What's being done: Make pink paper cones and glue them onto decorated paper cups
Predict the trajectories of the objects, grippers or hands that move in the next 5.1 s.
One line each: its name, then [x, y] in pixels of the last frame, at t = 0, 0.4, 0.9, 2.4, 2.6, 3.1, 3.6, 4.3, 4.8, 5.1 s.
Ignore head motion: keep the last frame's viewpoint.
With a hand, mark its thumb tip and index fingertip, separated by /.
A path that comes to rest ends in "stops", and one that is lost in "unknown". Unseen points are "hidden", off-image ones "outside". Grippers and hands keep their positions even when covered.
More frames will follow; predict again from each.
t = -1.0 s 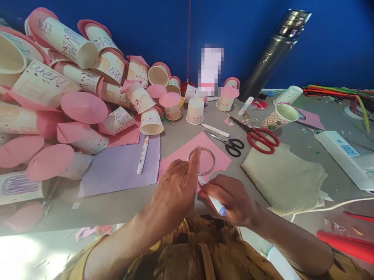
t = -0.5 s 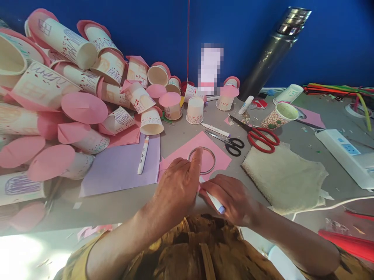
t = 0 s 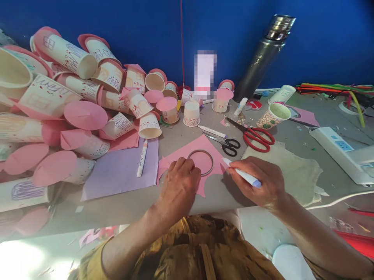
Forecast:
pink paper sheet: [196, 160] [196, 160] [196, 160] [175, 108] [186, 118] [171, 120] [173, 121] [178, 126] stops
metal ring: [200, 163] [159, 132] [151, 159] [161, 160] [161, 160] [161, 160] hidden hidden hidden hidden
white marker with blue end: [243, 174] [237, 122] [229, 121] hidden hidden hidden [227, 120] stops
black-handled scissors: [226, 144] [226, 144] [226, 144] [227, 118] [233, 116] [224, 126] [207, 142] [206, 138] stops
left hand: [192, 175]/[197, 179] [155, 148]/[162, 150] [144, 170]/[152, 171] [171, 122]/[172, 121] [181, 130]/[182, 126] [150, 114]/[156, 105] [154, 120]/[161, 111] [158, 122]/[166, 114] stops
right hand: [232, 168]/[230, 166] [244, 130]/[229, 122] [239, 129]/[225, 122] [233, 122]/[213, 133] [219, 126]/[223, 132] [227, 126]/[214, 138] [202, 151]/[212, 154] [203, 146]/[214, 154] [206, 143]/[211, 155] [206, 145]/[210, 157]

